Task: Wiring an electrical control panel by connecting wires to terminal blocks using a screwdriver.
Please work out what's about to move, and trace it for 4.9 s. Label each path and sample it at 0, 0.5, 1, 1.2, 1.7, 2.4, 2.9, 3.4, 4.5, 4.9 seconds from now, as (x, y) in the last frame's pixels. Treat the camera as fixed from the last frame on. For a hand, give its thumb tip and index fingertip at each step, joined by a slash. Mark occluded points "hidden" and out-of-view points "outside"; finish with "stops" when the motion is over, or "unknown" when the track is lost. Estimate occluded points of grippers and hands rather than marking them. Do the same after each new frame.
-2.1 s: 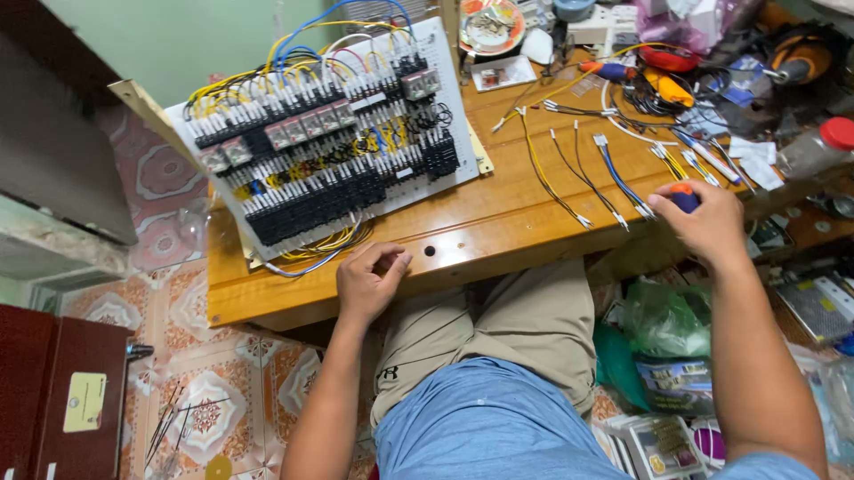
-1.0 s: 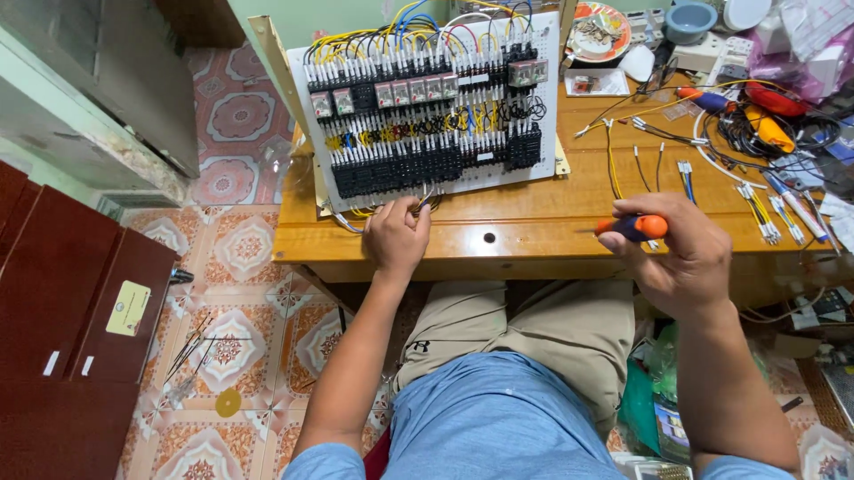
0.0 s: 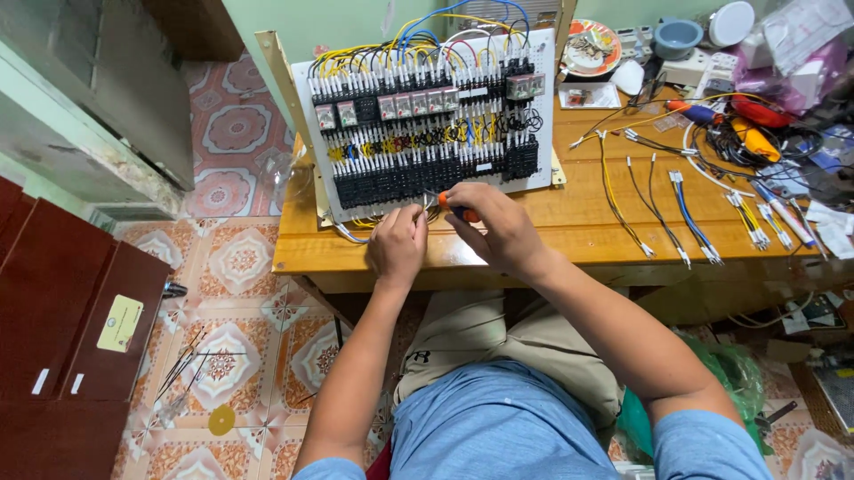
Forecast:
orange and blue screwdriver: (455, 207) (430, 212) (426, 214) (425, 214) (433, 206) (432, 206) (434, 202) (432, 208) (490, 203) (538, 205)
left hand: (424, 216)/(421, 211) (421, 220)/(420, 213) (415, 218)/(414, 223) (415, 222)/(412, 225) (420, 233)/(417, 230) (419, 233)/(417, 233) (422, 231)/(420, 233) (423, 225)/(421, 228) (433, 220)/(421, 227) (439, 233)/(429, 236)
right hand: (447, 214)/(446, 203) (425, 231)/(424, 224) (424, 229)/(418, 226) (424, 231)/(421, 228) (436, 223)/(429, 210) (436, 225)/(419, 202) (427, 222)/(421, 197) (434, 222)/(424, 210) (491, 198)/(495, 193) (551, 195)/(547, 199)

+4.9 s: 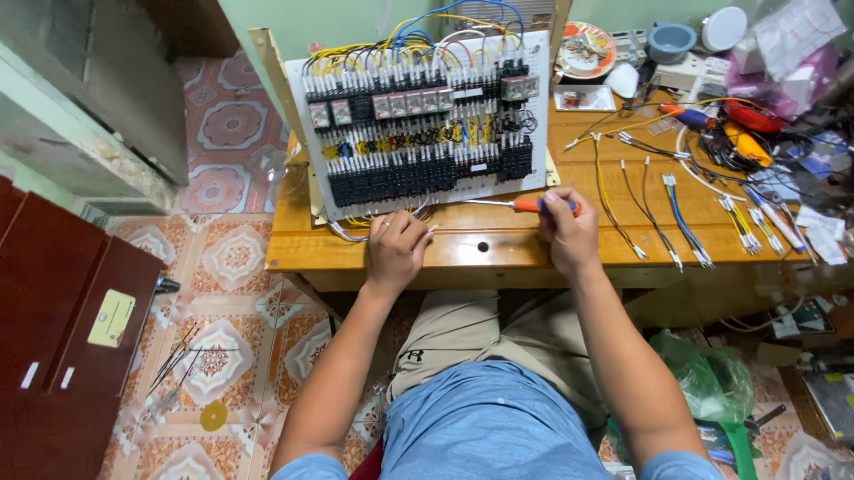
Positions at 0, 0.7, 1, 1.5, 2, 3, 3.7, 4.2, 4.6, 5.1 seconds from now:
orange and blue screwdriver: (534, 205) (530, 213) (491, 210) (459, 204) (441, 195) stops
left hand: (434, 231)/(424, 234) (431, 226)/(423, 218) (425, 207)/(420, 199) (425, 211)/(422, 205) (424, 212)/(423, 205) (425, 220)/(425, 220) (425, 224)/(424, 219) (423, 224)/(424, 217) (433, 227)/(424, 223) (432, 227)/(425, 225)
right hand: (547, 195)/(543, 200) (544, 206)/(542, 206) (495, 212)/(502, 203) (454, 211)/(461, 202) (433, 209)/(443, 206) (440, 212)/(440, 203) (435, 216)/(431, 194) (447, 216)/(434, 202) stops

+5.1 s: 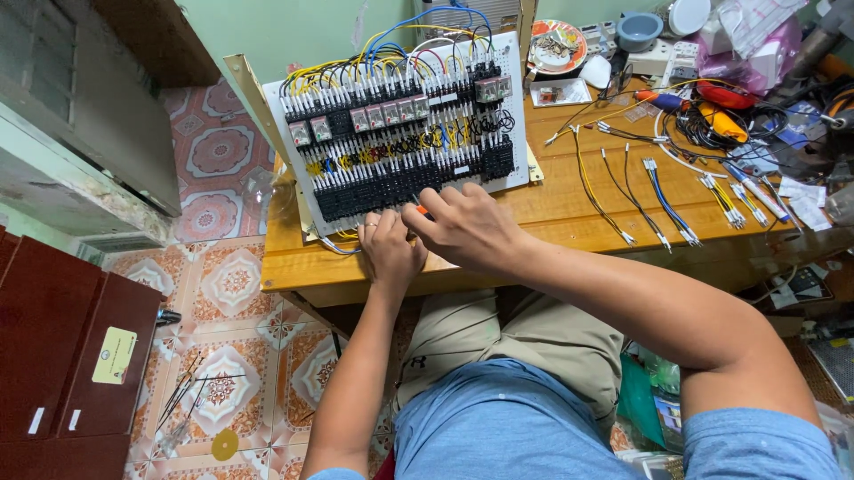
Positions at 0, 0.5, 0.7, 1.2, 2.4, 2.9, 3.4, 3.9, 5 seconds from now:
orange and blue screwdriver: (422, 211) (420, 213) (421, 217) (511, 213) (529, 230) (530, 231) (529, 232) (486, 209) (430, 208)
bunch of yellow, blue and black wires with white ends: (350, 239) (349, 238) (349, 238) (349, 239) (381, 230) (369, 235) (350, 240) stops
left hand: (417, 236)/(410, 235) (415, 235)/(410, 235) (414, 227)/(409, 234) (423, 221)/(412, 227) (404, 263)/(396, 237) (322, 247)/(315, 239) (422, 230)/(417, 217) (422, 224)/(414, 220) (417, 225)/(412, 226)
right hand: (427, 221)/(417, 210) (419, 222)/(425, 220) (419, 220)/(433, 219) (519, 190)/(525, 201) (538, 208)/(539, 217) (543, 213)/(547, 219) (540, 213)/(541, 218) (491, 205)/(501, 198) (420, 224)/(427, 213)

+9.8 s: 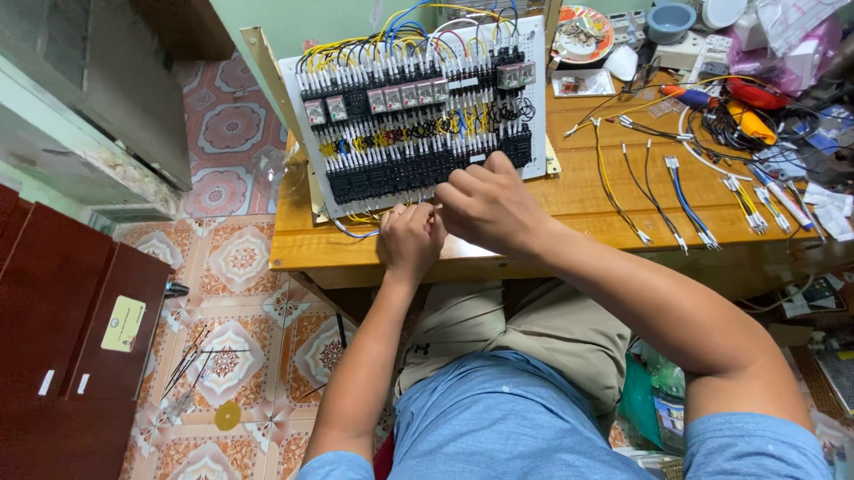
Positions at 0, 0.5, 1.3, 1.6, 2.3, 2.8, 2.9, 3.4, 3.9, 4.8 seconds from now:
right hand: (446, 206)/(452, 202) (452, 195)/(462, 184) (437, 214)/(449, 207) (440, 217)/(441, 207) (447, 216)/(443, 202) (440, 213)/(439, 194) (444, 215)/(437, 198) (436, 214)/(433, 193) (441, 212)/(433, 193) (444, 214)/(445, 210)

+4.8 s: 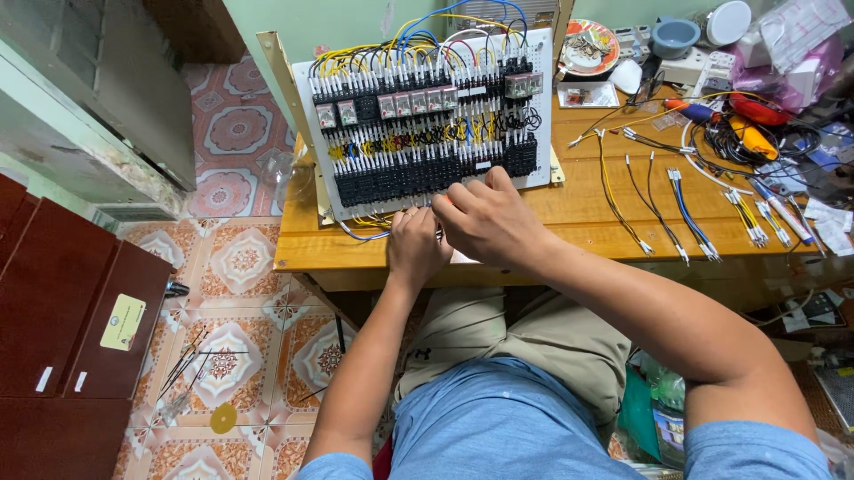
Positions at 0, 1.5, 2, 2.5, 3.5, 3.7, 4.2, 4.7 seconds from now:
orange and blue screwdriver: (447, 201) (539, 212) (537, 214) (536, 214) (420, 215) (414, 219) (386, 216) hidden
bunch of yellow, blue and black wires with white ends: (374, 224) (396, 225) (408, 224) (405, 223) (402, 228) (399, 228) (386, 237) hidden
left hand: (440, 228)/(438, 228) (367, 249)/(359, 239) (382, 220)/(386, 224) (390, 225)/(383, 224) (386, 227)/(390, 227) (386, 227)/(388, 228) (388, 228)/(387, 231) (378, 232)/(369, 235)
right hand: (450, 217)/(452, 213) (551, 208)/(558, 207) (550, 209)/(556, 207) (550, 210)/(557, 208) (414, 219)/(423, 209) (407, 225)/(416, 214) (385, 232)/(396, 231) (364, 236)/(361, 226)

